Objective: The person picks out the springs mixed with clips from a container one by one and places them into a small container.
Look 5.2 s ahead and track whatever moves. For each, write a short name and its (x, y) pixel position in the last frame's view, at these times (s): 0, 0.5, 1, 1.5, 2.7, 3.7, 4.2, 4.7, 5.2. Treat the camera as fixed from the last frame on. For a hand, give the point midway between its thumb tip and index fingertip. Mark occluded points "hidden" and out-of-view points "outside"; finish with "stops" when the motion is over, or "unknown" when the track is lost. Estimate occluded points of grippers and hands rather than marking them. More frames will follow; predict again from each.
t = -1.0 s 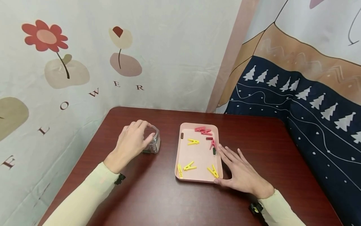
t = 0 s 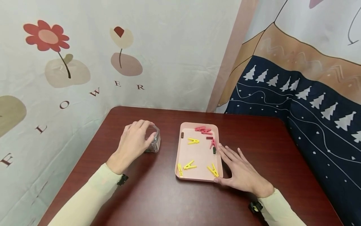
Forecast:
left hand: (148, 130) (158, 130) (167, 131) (175, 131) (180, 133) stops

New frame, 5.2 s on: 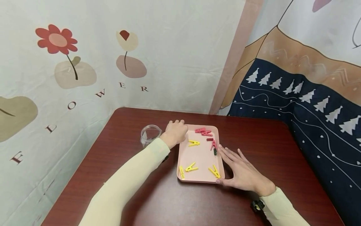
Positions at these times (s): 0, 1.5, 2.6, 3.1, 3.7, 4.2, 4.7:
left hand: (180, 134) (174, 132) (154, 128) (147, 130) stops

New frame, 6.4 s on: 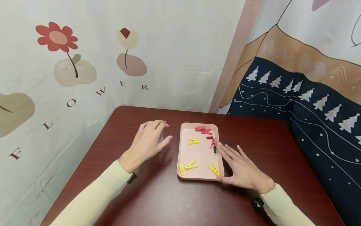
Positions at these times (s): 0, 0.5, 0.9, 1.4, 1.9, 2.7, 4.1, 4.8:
left hand: (164, 132) (177, 135) (185, 136) (194, 134) (200, 134) (207, 138) stops

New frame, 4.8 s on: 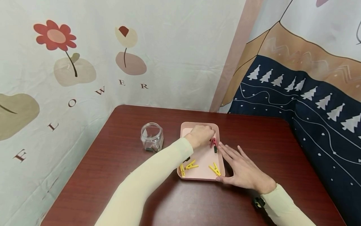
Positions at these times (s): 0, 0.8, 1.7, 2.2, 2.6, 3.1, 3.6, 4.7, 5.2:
dark red spring: hidden (209, 137) (197, 134) (188, 132) (181, 131) (175, 130) (167, 128) (154, 129) hidden
left hand: (206, 139) (206, 136) (192, 134) (183, 134) (177, 132) (170, 131) (162, 129) (147, 131) (147, 130)

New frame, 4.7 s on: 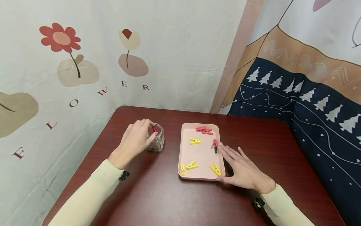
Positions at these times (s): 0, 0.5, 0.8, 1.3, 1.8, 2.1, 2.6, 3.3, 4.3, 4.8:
left hand: (149, 130) (149, 129) (149, 129) (152, 130) (157, 131) (164, 132) (176, 134) (191, 139) (203, 138) (207, 141)

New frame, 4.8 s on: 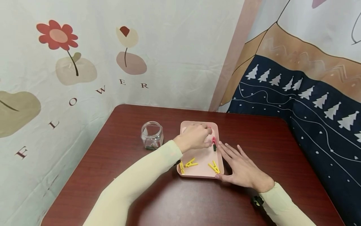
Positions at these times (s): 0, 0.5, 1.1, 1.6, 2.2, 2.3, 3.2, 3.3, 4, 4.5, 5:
dark green spring: (215, 148) (215, 148) hidden hidden (214, 146) (214, 145) (211, 140) (210, 140) (207, 138) (197, 136) (187, 135)
left hand: (206, 139) (209, 145) (211, 147) (210, 148) (210, 148) (210, 148) (206, 142) (205, 142) (201, 140) (193, 137) (181, 136)

